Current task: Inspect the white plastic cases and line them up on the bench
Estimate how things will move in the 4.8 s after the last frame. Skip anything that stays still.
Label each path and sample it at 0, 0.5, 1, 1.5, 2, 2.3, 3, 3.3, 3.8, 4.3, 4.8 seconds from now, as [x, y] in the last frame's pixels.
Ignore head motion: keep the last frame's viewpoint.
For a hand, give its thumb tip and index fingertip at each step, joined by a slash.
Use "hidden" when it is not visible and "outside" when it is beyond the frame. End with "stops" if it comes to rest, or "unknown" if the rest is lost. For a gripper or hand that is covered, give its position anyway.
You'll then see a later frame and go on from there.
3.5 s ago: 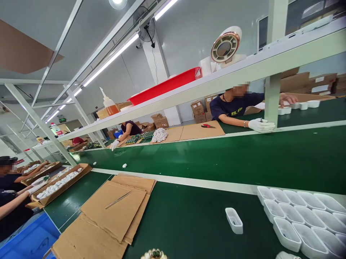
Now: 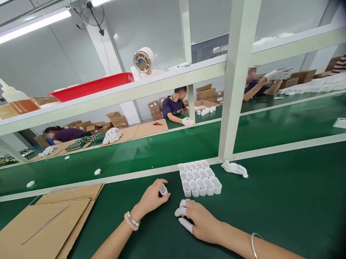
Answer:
white plastic case: [163, 190] [167, 193] [168, 192] [168, 191] [168, 190] [168, 188] [147, 169] [142, 169] [147, 181] [143, 182] [143, 180]
small circuit board with white pad: [98, 172] [98, 172] [98, 172] [98, 172] [98, 172] [112, 166] hidden [91, 180] [133, 186] [93, 197] [118, 187]
left hand: [169, 193]/[168, 184] [172, 200]/[171, 184] [172, 198]/[173, 186] [173, 203]/[172, 182] [173, 195]/[171, 181] [173, 200]/[169, 179] [158, 183]/[158, 173] [142, 175]/[141, 160] [144, 184]/[150, 168] [145, 185]/[147, 168] [142, 185]/[146, 168]
right hand: [176, 220]/[175, 213] [180, 217]/[175, 215] [110, 184]/[110, 183] [124, 168]/[126, 161] [124, 169]/[127, 162] [123, 170]/[126, 162] [111, 181]/[115, 161] [168, 173]/[161, 156] [164, 185]/[153, 166] [163, 189]/[152, 167] [161, 184]/[154, 169]

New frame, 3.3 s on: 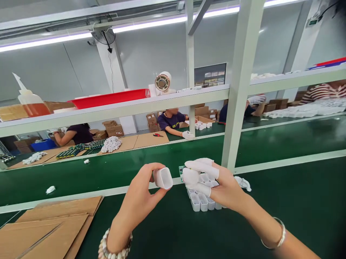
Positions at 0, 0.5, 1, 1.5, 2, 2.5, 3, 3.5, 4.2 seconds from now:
white plastic case: [164, 178] [172, 190] [170, 190] [167, 189] [168, 190] [169, 190] [168, 190] [168, 190] [165, 185]
small circuit board with white pad: [189, 176] [207, 183] [181, 191] [208, 182] [216, 181] [214, 181] [206, 182] [182, 188] [151, 187]
left hand: [163, 184]/[162, 169] [169, 193]/[176, 177] [170, 194]/[173, 176] [165, 194]/[171, 177] [166, 195]/[173, 178] [169, 196]/[173, 178] [168, 196]/[172, 178] [171, 197]/[170, 178] [173, 194]/[165, 174]
right hand: [192, 182]/[186, 165] [193, 193]/[186, 173] [190, 197]/[182, 175] [188, 193]/[184, 177] [189, 193]/[183, 176] [189, 193]/[182, 176] [188, 197]/[182, 182] [189, 201]/[183, 178] [178, 208]/[172, 176]

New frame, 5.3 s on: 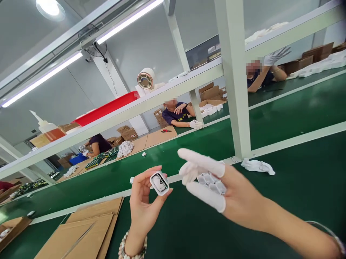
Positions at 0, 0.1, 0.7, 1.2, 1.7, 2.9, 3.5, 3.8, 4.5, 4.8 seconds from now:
white plastic case: [159, 183] [165, 181] [202, 173] [191, 176] [197, 175] [194, 161] stops
white plastic case: hidden hidden hidden hidden hidden [197, 171] [190, 174] [144, 156] [127, 181] [151, 191]
small circuit board with white pad: [159, 183] [161, 181] [170, 178] [179, 176] [180, 176] hidden hidden hidden hidden hidden
small circuit board with white pad: [132, 180] [132, 180] [132, 180] [132, 180] [132, 180] [132, 180] [132, 180] [132, 180] [137, 172] hidden
left hand: [169, 188]/[155, 175] [170, 186]/[157, 174] [184, 182]/[176, 166] [183, 184]/[175, 168] [184, 183]/[176, 167] [196, 164]/[190, 158] [191, 174]/[190, 176] [141, 158]/[141, 159] [130, 175]/[115, 171] [147, 176]/[146, 175]
right hand: [192, 184]/[180, 151] [215, 167]/[206, 131] [193, 184]/[183, 175] [189, 183]/[175, 174] [188, 183]/[176, 174] [252, 131]/[247, 100] [210, 147]/[205, 131] [184, 168]/[182, 164] [162, 165]/[164, 159] [179, 186]/[167, 170]

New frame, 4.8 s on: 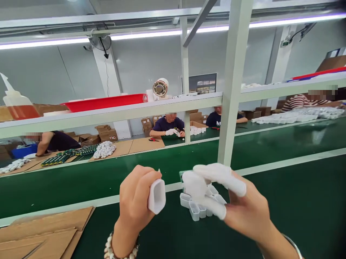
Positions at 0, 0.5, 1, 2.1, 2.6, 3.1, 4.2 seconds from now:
white plastic case: [157, 196] [174, 200] [176, 199] [181, 194] [180, 190] [166, 167] [156, 179]
small circuit board with white pad: [192, 183] [193, 198] [188, 199] [186, 194] [174, 190] [160, 168] [152, 179]
left hand: [156, 179]/[162, 177] [169, 185]/[174, 183] [169, 184]/[175, 184] [169, 182]/[174, 183] [164, 185]/[171, 180] [166, 165]/[163, 165] [158, 179]/[151, 176]
right hand: [197, 192]/[195, 173] [197, 205]/[192, 186] [194, 206]/[190, 190] [192, 205]/[192, 190] [179, 226]/[190, 228] [212, 160]/[208, 139] [228, 142]/[238, 135]

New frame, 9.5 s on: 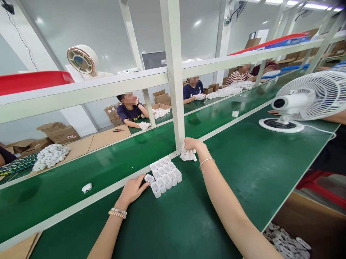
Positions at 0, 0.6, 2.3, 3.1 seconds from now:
white plastic case: [149, 178] [150, 177] hidden [87, 203]
small circuit board with white pad: [87, 188] [87, 188] [25, 203] [70, 190]
right hand: [183, 150]/[185, 149] [182, 150]/[184, 149] [112, 169]/[113, 164] [125, 185]/[116, 166]

